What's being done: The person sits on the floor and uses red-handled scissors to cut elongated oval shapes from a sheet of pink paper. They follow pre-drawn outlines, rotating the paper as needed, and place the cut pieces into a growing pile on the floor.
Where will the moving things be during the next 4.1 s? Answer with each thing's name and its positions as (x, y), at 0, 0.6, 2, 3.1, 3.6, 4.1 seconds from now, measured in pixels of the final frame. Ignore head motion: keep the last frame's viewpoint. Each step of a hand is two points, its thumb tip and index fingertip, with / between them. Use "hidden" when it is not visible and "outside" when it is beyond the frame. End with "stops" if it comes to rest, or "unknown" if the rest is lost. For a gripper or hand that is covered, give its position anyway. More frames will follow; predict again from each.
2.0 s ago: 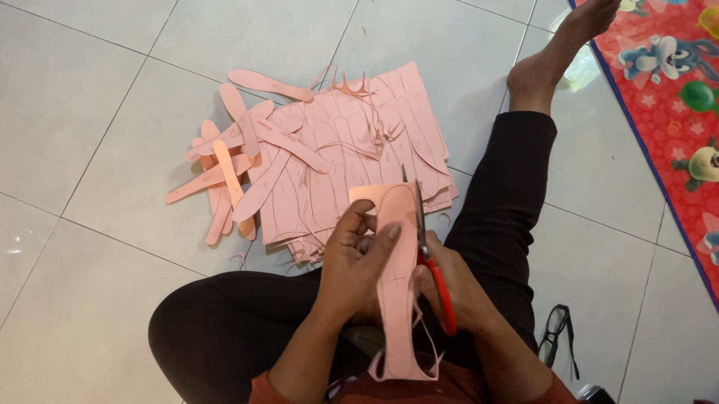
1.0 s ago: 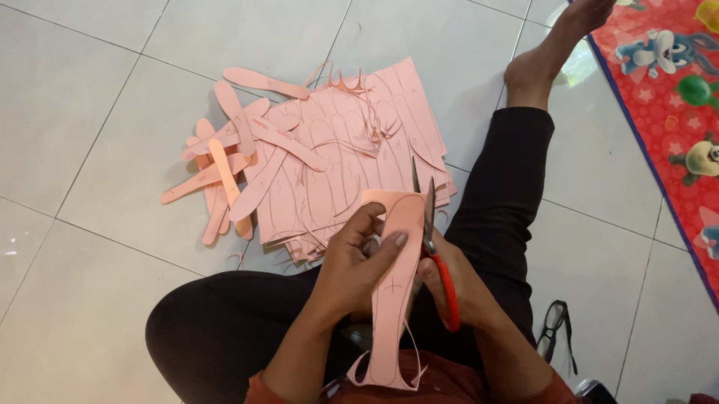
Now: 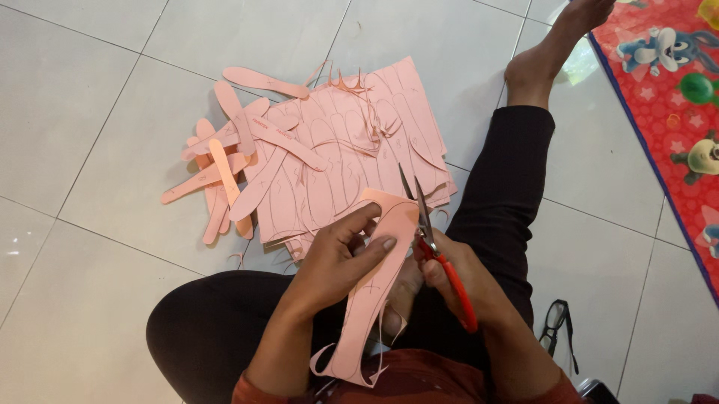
red-handled scissors: (430, 247) (459, 211) (409, 241) (411, 247) (407, 250) (409, 253)
pink paper oval piece marked with a cross: (372, 286) (380, 197) (301, 195) (302, 167) (300, 157) (301, 156)
left hand: (392, 243)/(386, 216) (403, 226)/(412, 228) (343, 197)/(344, 193) (376, 207)/(356, 194) (367, 205)/(349, 192) (365, 207)/(348, 186)
right hand: (431, 264)/(407, 248) (467, 229)/(427, 235) (406, 253)/(399, 266) (406, 264)/(404, 266) (404, 269)/(408, 269) (406, 268)/(411, 275)

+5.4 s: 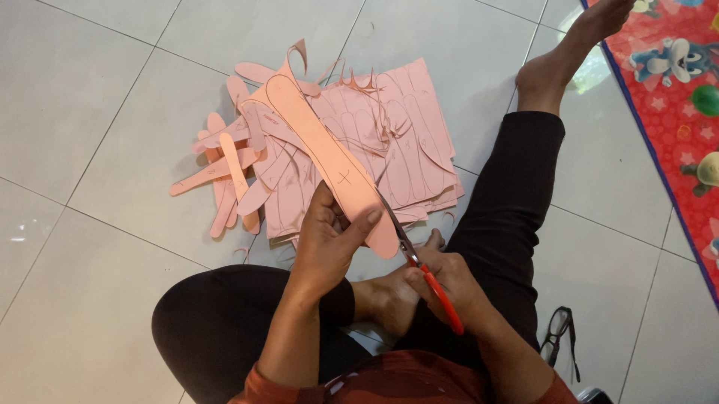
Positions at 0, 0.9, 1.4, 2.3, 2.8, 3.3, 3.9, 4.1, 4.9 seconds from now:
pink paper oval piece marked with a cross: (331, 165) (365, 180) (358, 186) (382, 207) (396, 238) (401, 241) (407, 274) stops
left hand: (376, 210)/(364, 188) (378, 210)/(361, 176) (362, 194)/(356, 171) (389, 214)/(381, 186) (386, 211)/(376, 184) (389, 215)/(380, 186) (393, 211)/(380, 210) (398, 219)/(388, 210) (382, 203)/(382, 197)
right hand: (406, 270)/(415, 280) (406, 265)/(411, 267) (407, 269)/(414, 271) (415, 265)/(411, 262) (403, 267)/(401, 254) (403, 264)/(411, 259) (401, 269)/(398, 238) (400, 270)/(402, 217) (404, 268)/(402, 259)

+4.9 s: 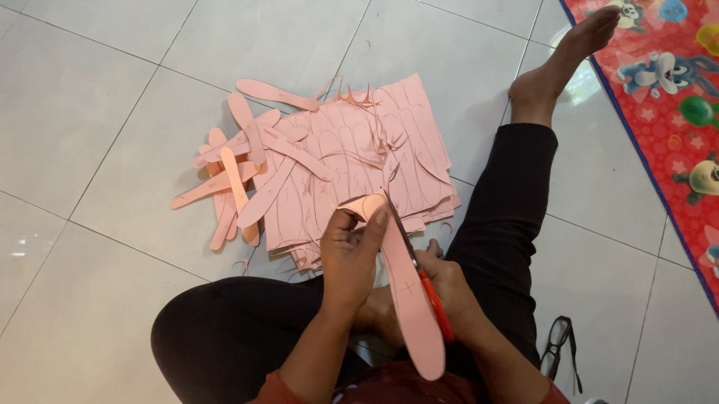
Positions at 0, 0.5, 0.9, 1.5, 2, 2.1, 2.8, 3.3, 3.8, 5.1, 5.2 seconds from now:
red-handled scissors: (417, 265) (425, 257) (425, 258) (424, 260) (424, 262) (424, 262) (425, 266) (433, 247) (426, 247) (420, 257) (420, 255)
pink paper oval piece marked with a cross: (406, 287) (415, 308) (404, 308) (389, 314) (390, 314) (384, 314) (360, 313) (374, 283) (351, 273) (304, 221) (309, 209)
left hand: (381, 214)/(380, 209) (408, 232)/(393, 241) (403, 231)/(398, 231) (408, 242)/(397, 246) (407, 239)/(400, 242) (404, 241)/(398, 242) (395, 245)/(380, 253) (406, 243)/(398, 194) (393, 230)/(413, 236) (367, 212)/(375, 196) (374, 210)/(372, 190)
right hand: (403, 279)/(402, 270) (406, 271)/(401, 234) (420, 276)/(409, 257) (412, 274)/(406, 247) (413, 278)/(406, 255) (413, 279)/(405, 259) (421, 288)/(413, 269) (421, 256)/(407, 264) (412, 259)/(404, 257) (417, 271)/(412, 278) (414, 268)/(410, 277)

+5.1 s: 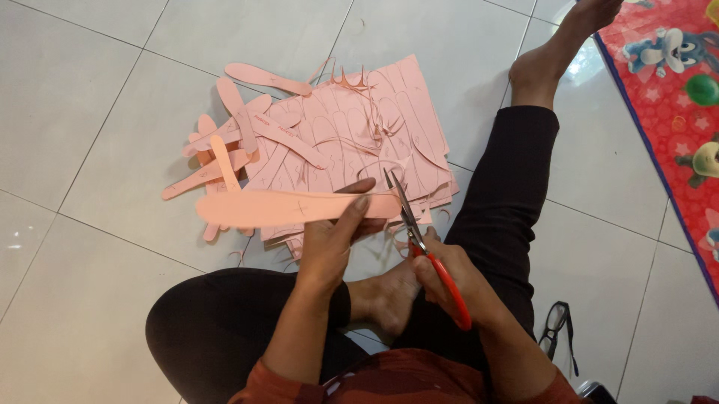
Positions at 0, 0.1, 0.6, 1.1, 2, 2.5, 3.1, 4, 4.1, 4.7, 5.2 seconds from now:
pink paper oval piece marked with a cross: (300, 209) (306, 197) (311, 191) (308, 170) (328, 139) (335, 130) (336, 131) (369, 151) (365, 151) (363, 173) (380, 187)
left hand: (364, 199)/(372, 182) (372, 196)/(369, 176) (402, 215)/(393, 190) (391, 215)/(371, 179) (392, 213)/(358, 170) (385, 215)/(348, 166) (382, 213)/(347, 162) (388, 220)/(364, 173) (386, 219)/(362, 171) (374, 202)/(361, 171) (386, 214)/(377, 185)
right hand: (416, 258)/(410, 264) (412, 255)/(408, 263) (419, 260)/(400, 244) (413, 263)/(411, 257) (410, 263)/(403, 253) (410, 267)/(411, 262) (408, 262)/(408, 263) (410, 264)/(408, 254) (409, 261)/(410, 260) (401, 263)/(412, 265) (406, 260)/(395, 242)

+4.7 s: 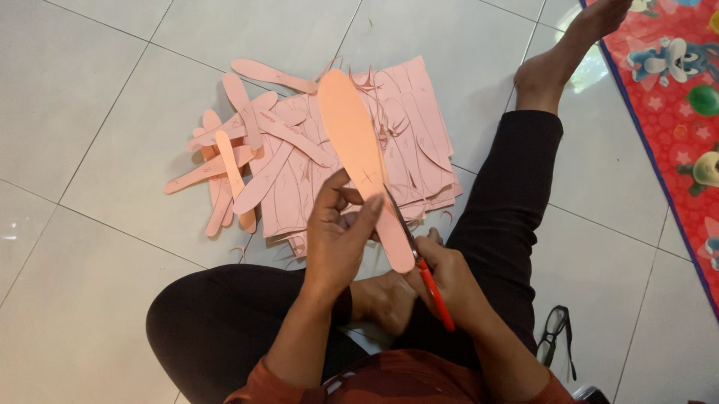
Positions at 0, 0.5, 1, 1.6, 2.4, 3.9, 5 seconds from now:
red-handled scissors: (416, 254) (422, 258) (420, 262) (426, 261) (429, 240) (430, 159) (602, 166)
pink paper oval piece marked with a cross: (365, 173) (382, 187) (370, 192) (392, 215) (409, 231) (203, 70) (203, 70)
large pink sheet with drawn outlines: (326, 157) (326, 157) (326, 157) (326, 157) (326, 157) (349, 150) (411, 104)
left hand: (376, 202)/(363, 170) (388, 214)/(379, 185) (371, 192)/(359, 168) (388, 208)/(380, 187) (406, 221)/(397, 194) (384, 217)/(352, 180) (228, 187)/(237, 170)
right hand: (401, 264)/(412, 266) (406, 261)/(395, 243) (399, 266)/(399, 257) (403, 261)/(392, 234) (404, 260)/(403, 236) (414, 165)/(444, 153) (554, 144)/(570, 148)

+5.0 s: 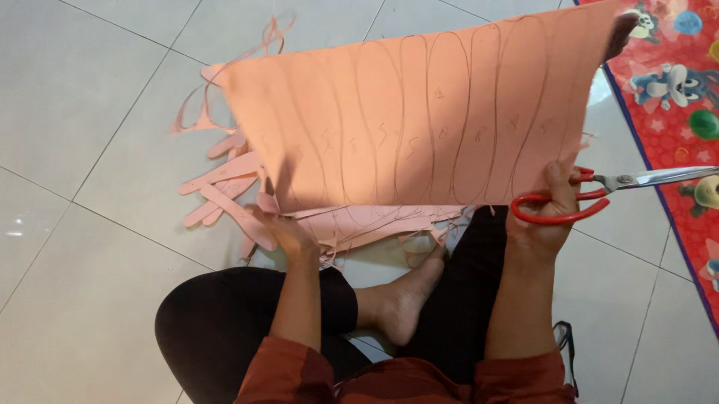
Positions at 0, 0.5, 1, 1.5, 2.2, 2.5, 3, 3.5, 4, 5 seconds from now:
red-handled scissors: (604, 185) (596, 189) (588, 177) (438, 252) (434, 257) (430, 257) (430, 257) (431, 256) (429, 258) (437, 253)
large pink sheet with drawn outlines: (421, 118) (450, 106) (402, 156) (354, 107) (396, 132) stops
left hand: (236, 192)/(244, 175) (306, 202)/(333, 192) (294, 200)/(307, 187) (297, 188)/(290, 174) (303, 204)/(299, 178) (303, 205)/(297, 179) (302, 204)/(298, 181) (302, 206)/(297, 180) (302, 205)/(298, 182) (311, 212)/(310, 189)
right hand: (557, 161)/(574, 166) (559, 167)/(558, 147) (544, 160)/(557, 162) (431, 265)/(424, 249) (425, 269)/(409, 261) (422, 271)/(411, 265) (423, 266)/(418, 269) (422, 269)/(413, 264) (423, 266)/(418, 276) (430, 260)/(431, 277)

